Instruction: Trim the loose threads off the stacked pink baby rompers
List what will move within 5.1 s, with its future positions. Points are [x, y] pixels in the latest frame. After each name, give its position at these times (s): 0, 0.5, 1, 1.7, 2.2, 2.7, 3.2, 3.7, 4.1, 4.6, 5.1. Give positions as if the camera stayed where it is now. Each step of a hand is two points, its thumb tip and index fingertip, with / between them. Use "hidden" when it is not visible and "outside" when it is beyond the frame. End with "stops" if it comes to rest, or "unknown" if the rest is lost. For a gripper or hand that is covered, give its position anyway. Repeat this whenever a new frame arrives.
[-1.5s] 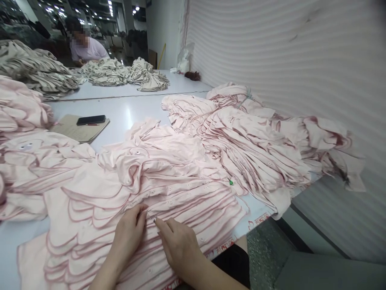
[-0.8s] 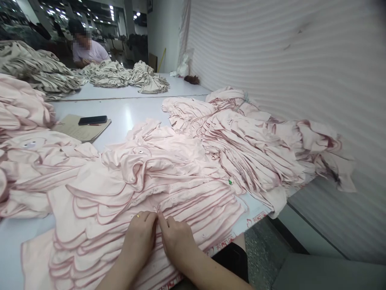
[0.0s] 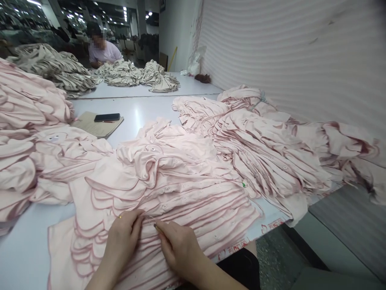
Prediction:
small gold pen-like tool: [156, 226] [146, 216] [147, 220] [198, 178] [224, 176] [234, 181] [223, 184] [232, 182] [219, 180] [222, 182] [210, 190]
stack of pink baby rompers: [160, 205] [158, 207] [160, 205] [150, 189] [166, 173] [171, 175] [176, 172] [171, 172] [174, 171] [172, 175] [165, 180]
left hand: [140, 216]/[143, 215] [141, 225]/[146, 216] [137, 220]/[141, 216] [144, 172]/[142, 170] [208, 185]/[209, 187] [217, 179]/[218, 181] [218, 177]/[217, 178] [209, 176]/[210, 177] [215, 184]/[217, 183] [209, 180]/[206, 180] [197, 188]/[196, 185]
right hand: [163, 235]/[154, 223] [152, 233]/[147, 215] [152, 236]/[145, 219] [197, 180]/[191, 174] [226, 182]/[219, 172] [239, 187]/[229, 180] [228, 192]/[220, 179] [238, 187]/[227, 178] [226, 190]/[218, 179] [232, 192]/[221, 181] [216, 198]/[206, 187]

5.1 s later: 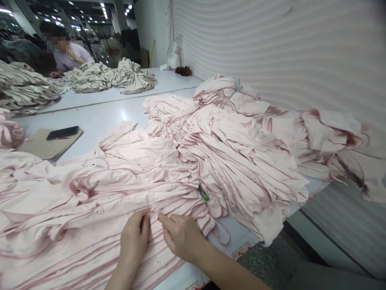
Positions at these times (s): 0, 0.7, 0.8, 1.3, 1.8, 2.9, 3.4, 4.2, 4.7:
small gold pen-like tool: [160, 217] [157, 217] [160, 221] [134, 226] [133, 233] [108, 243] [79, 261] [106, 258] [180, 226]
stack of pink baby rompers: [103, 213] [102, 214] [104, 215] [99, 221] [101, 222] [96, 229] [98, 234] [94, 220] [104, 210]
left hand: [147, 215]/[149, 209] [147, 216]/[151, 217] [144, 212]/[147, 212] [125, 231]/[130, 227] [116, 234]/[115, 229] [94, 241]/[100, 242] [63, 258]/[72, 251] [66, 244]/[66, 240] [169, 214]/[172, 213]
right hand: [165, 228]/[156, 213] [164, 229]/[154, 215] [165, 230]/[155, 215] [140, 242]/[134, 223] [138, 247]/[130, 228] [112, 260]/[106, 239] [84, 280]/[77, 260] [114, 279]/[106, 253] [183, 236]/[177, 218]

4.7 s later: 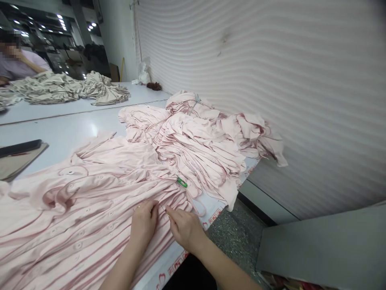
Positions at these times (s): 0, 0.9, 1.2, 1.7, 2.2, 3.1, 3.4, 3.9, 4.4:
small gold pen-like tool: [168, 211] [148, 218] [145, 221] [144, 223] [142, 225] [119, 242] [117, 246] [106, 248] [94, 258]
stack of pink baby rompers: [90, 213] [85, 222] [79, 228] [76, 233] [71, 240] [71, 244] [67, 248] [70, 246] [63, 255]
left hand: [156, 204]/[159, 203] [137, 220]/[139, 219] [133, 216]/[136, 214] [134, 225]/[140, 225] [130, 223]/[130, 227] [110, 244]/[116, 242] [95, 252]/[97, 251] [97, 248]/[97, 249] [74, 275]/[83, 267]
right hand: [171, 219]/[164, 205] [154, 230]/[146, 215] [151, 233]/[143, 218] [151, 236]/[142, 220] [153, 239]/[143, 224] [129, 257]/[120, 239] [126, 260]/[115, 242] [111, 261]/[103, 249] [101, 279]/[93, 256]

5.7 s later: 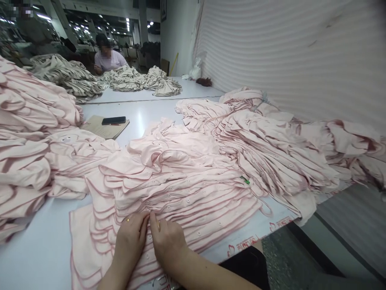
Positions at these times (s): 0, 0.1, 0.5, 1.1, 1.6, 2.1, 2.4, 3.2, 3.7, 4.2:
small gold pen-like tool: [156, 221] [153, 219] [159, 216] [152, 220] [158, 222] [225, 211] [243, 204] [244, 195] [241, 190] [230, 192]
stack of pink baby rompers: [166, 201] [165, 202] [167, 201] [164, 191] [173, 193] [172, 183] [179, 182] [190, 177] [197, 178] [198, 180]
left hand: [146, 218]/[149, 213] [147, 222]/[150, 216] [149, 216]/[152, 213] [143, 204]/[140, 209] [146, 206]/[142, 214] unknown
right hand: [157, 231]/[152, 212] [157, 227]/[152, 211] [157, 219]/[155, 205] [158, 238]/[151, 217] [164, 238]/[156, 217] [230, 223]/[218, 208] [250, 212]/[240, 199] [254, 202]/[241, 194] [251, 200]/[239, 187] [239, 203]/[229, 190]

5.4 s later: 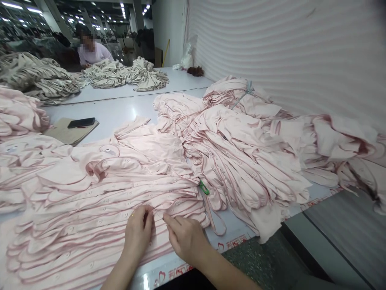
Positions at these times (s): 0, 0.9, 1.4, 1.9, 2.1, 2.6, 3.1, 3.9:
small gold pen-like tool: [165, 217] [161, 217] [151, 232] [144, 222] [150, 229] [124, 240] [122, 232] [110, 234]
stack of pink baby rompers: [112, 205] [106, 210] [102, 212] [100, 214] [101, 214] [100, 216] [94, 222] [92, 222]
left hand: [150, 210]/[152, 210] [150, 211]/[152, 212] [135, 223]/[140, 220] [132, 228]/[138, 226] [133, 222]/[136, 225] [110, 233]/[115, 229] [106, 235]/[111, 231] [101, 227]/[103, 230]
right hand: [172, 229]/[162, 212] [168, 231]/[160, 215] [155, 244]/[148, 229] [148, 237]/[144, 218] [151, 241]/[142, 224] [130, 256]/[122, 240] [123, 247]/[120, 227] [117, 251]/[111, 234]

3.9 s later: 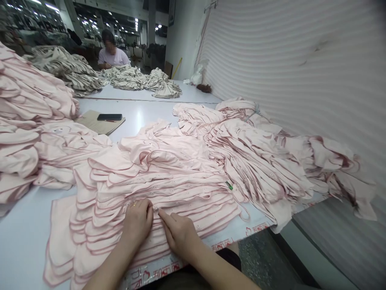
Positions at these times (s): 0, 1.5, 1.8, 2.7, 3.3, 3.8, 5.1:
small gold pen-like tool: [160, 213] [153, 219] [222, 221] [222, 214] [220, 213] [214, 210] [214, 209]
stack of pink baby rompers: [147, 200] hidden [152, 183] [159, 187] stops
right hand: [169, 227]/[160, 213] [163, 237]/[155, 217] [227, 231]/[217, 218] [225, 217]/[217, 211] [224, 219]/[215, 205] [219, 221]/[212, 204] [224, 225]/[213, 208]

